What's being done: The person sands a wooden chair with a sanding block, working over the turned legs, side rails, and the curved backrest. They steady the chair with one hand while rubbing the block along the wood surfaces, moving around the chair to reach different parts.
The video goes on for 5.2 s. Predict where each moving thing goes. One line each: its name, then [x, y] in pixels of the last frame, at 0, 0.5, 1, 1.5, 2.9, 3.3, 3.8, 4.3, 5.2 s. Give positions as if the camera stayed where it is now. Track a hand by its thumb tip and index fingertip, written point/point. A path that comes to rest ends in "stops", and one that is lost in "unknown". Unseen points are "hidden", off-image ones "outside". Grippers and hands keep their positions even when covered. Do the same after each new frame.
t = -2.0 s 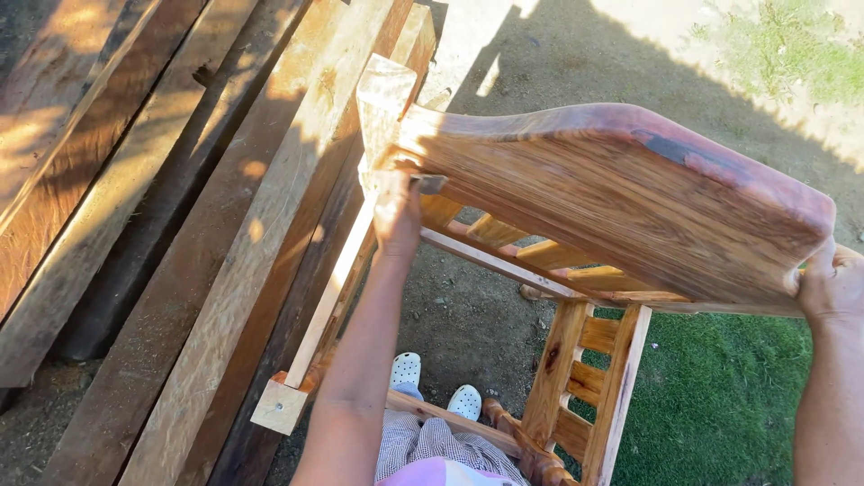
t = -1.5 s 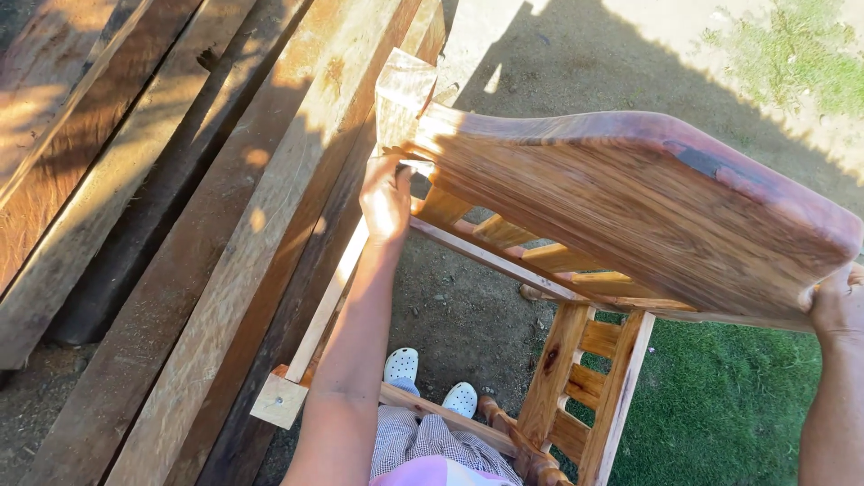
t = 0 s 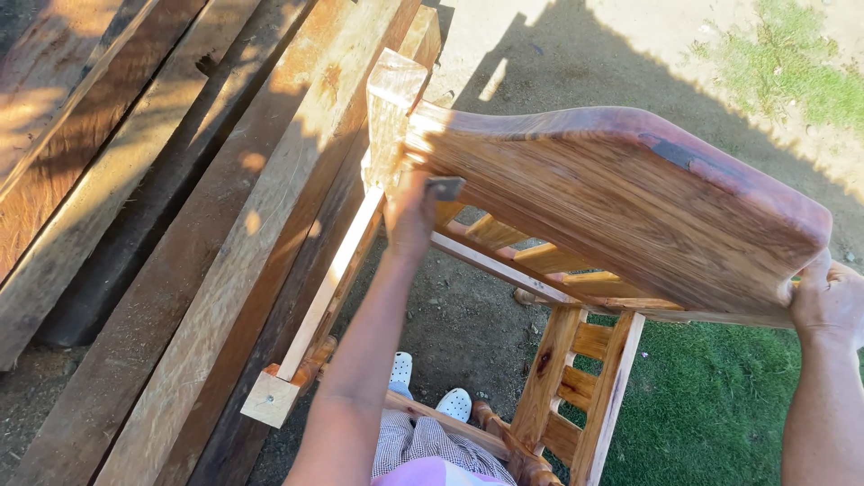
gray sanding block: [443, 188] [419, 171] [462, 196] [395, 189] [393, 69] [401, 97] [408, 82] [405, 70] [403, 85]
left hand: [435, 182]/[430, 185] [410, 170]/[405, 168] [458, 191]/[458, 192] [393, 197]/[385, 191] [404, 96]/[395, 66] [405, 124]/[399, 93] [416, 113]/[409, 83] [411, 96]/[401, 66] [406, 117]/[399, 80]
right hand: [816, 245]/[789, 274] [825, 244]/[791, 277] [817, 247]/[793, 266] [808, 247]/[792, 264] [795, 239]/[787, 259] [807, 238]/[792, 253] [807, 236]/[792, 253] [794, 239]/[795, 251] [788, 239]/[799, 246]

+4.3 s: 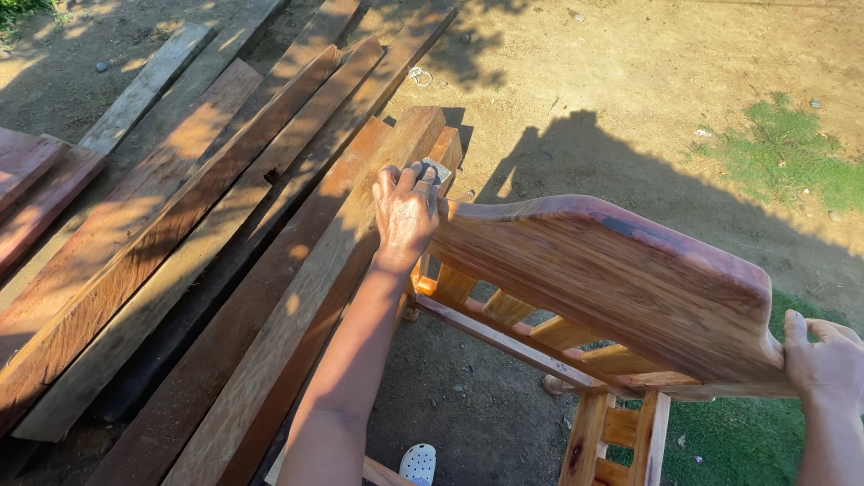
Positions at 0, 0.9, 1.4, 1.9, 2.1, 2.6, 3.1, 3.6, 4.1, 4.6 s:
gray sanding block: [432, 173] [430, 183] [428, 186] [422, 172] [413, 179] [417, 176] [419, 166] [425, 168] [415, 183] [421, 184]
left hand: [435, 191]/[429, 170] [431, 206]/[427, 180] [431, 207]/[411, 164] [420, 193]/[415, 173] [415, 194]/[408, 175] [412, 191]/[407, 180] [423, 195]/[417, 179] [422, 190]/[421, 170] [409, 209]/[410, 184] [412, 209]/[416, 185]

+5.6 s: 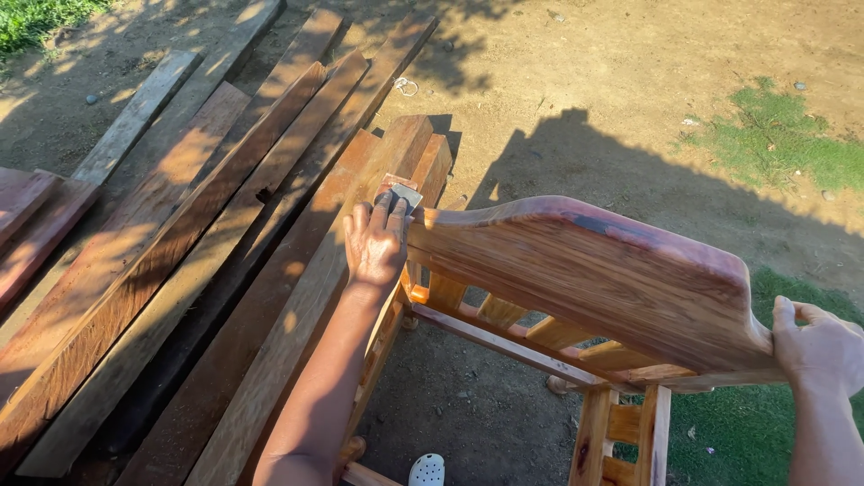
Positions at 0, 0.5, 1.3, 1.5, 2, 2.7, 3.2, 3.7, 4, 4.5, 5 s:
gray sanding block: [402, 200] [406, 199] [428, 212] [421, 211] [426, 210] [473, 205] [432, 214] [425, 213] [496, 198] [453, 214] [492, 189]
left hand: [403, 219]/[400, 200] [409, 225]/[403, 199] [429, 239]/[433, 207] [424, 239]/[424, 210] [434, 240]/[430, 206] [472, 239]/[475, 200] [428, 246]/[428, 209] [428, 246]/[427, 211] [491, 238]/[491, 197] [452, 251]/[456, 211] [486, 226]/[495, 183]
right hand: [778, 300]/[789, 312] [776, 301]/[790, 314] [776, 296]/[789, 309] [776, 296]/[790, 309] [773, 294]/[786, 306] [768, 293]/[782, 302] [765, 293]/[779, 304] [763, 291]/[775, 305] [764, 291]/[774, 305] [760, 295]/[769, 305] [751, 285]/[753, 297]

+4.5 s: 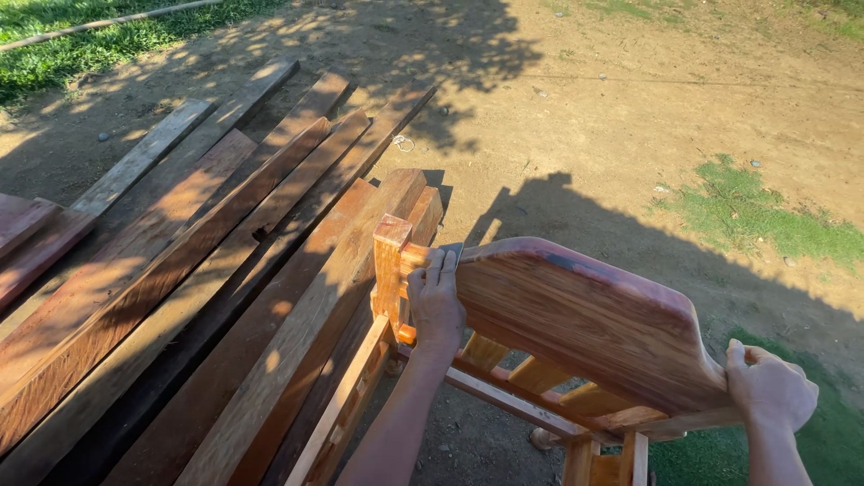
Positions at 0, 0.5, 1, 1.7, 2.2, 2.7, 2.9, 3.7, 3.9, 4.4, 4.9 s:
gray sanding block: [447, 255] [482, 233] [497, 231] [554, 252] [621, 278] [520, 244] [516, 243] [604, 272] [670, 317] [715, 381] [725, 368]
left hand: [445, 289]/[450, 252] [477, 267]/[485, 227] [488, 265]/[502, 226] [542, 287]/[564, 252] [602, 306]/[623, 273] [509, 279]/[527, 243] [505, 277]/[520, 240] [588, 310]/[611, 273] [645, 340]/[675, 312] [696, 426]/[724, 384] [635, 266]/[639, 245]
right hand: [735, 344]/[745, 354] [724, 332]/[728, 345] [725, 330]/[720, 333] [730, 329]/[720, 336] [726, 333]/[714, 341] [720, 336]/[709, 346] [720, 337]/[709, 345] [722, 329]/[713, 336] [738, 325]/[729, 327] [703, 405]/[706, 373] [703, 391]/[732, 358]

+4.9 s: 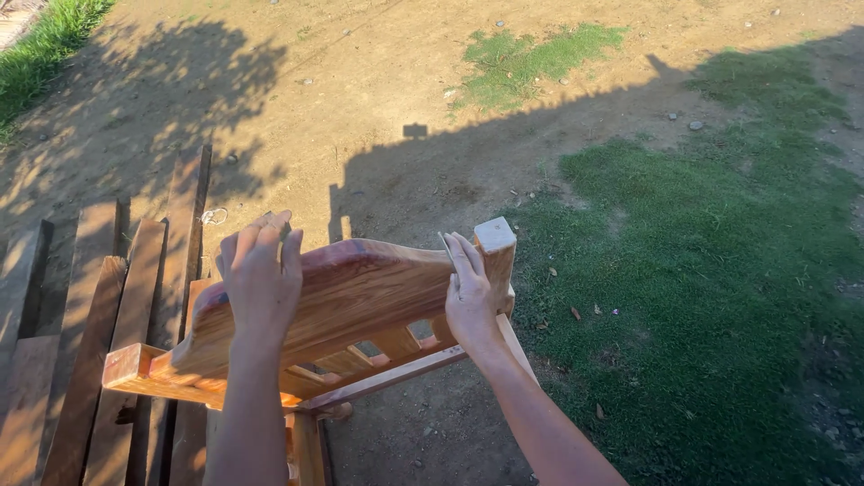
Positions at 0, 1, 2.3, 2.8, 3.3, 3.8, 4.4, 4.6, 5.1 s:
gray sanding block: [450, 248] [383, 238] [446, 242] [425, 247] [379, 236] [398, 238] [485, 214] [471, 231] [471, 229]
left hand: [300, 236]/[290, 216] [282, 210]/[278, 234] [284, 210]/[280, 233] [283, 211]/[278, 229] [282, 211]/[278, 235] [279, 206]/[275, 229] [269, 201]/[266, 232] stops
right hand: [451, 278]/[447, 238] [398, 278]/[389, 231] [452, 280]/[447, 238] [439, 284]/[431, 240] [398, 277]/[386, 228] [416, 276]/[403, 232] [497, 250]/[487, 212] [492, 264]/[476, 227] [486, 264]/[470, 225]

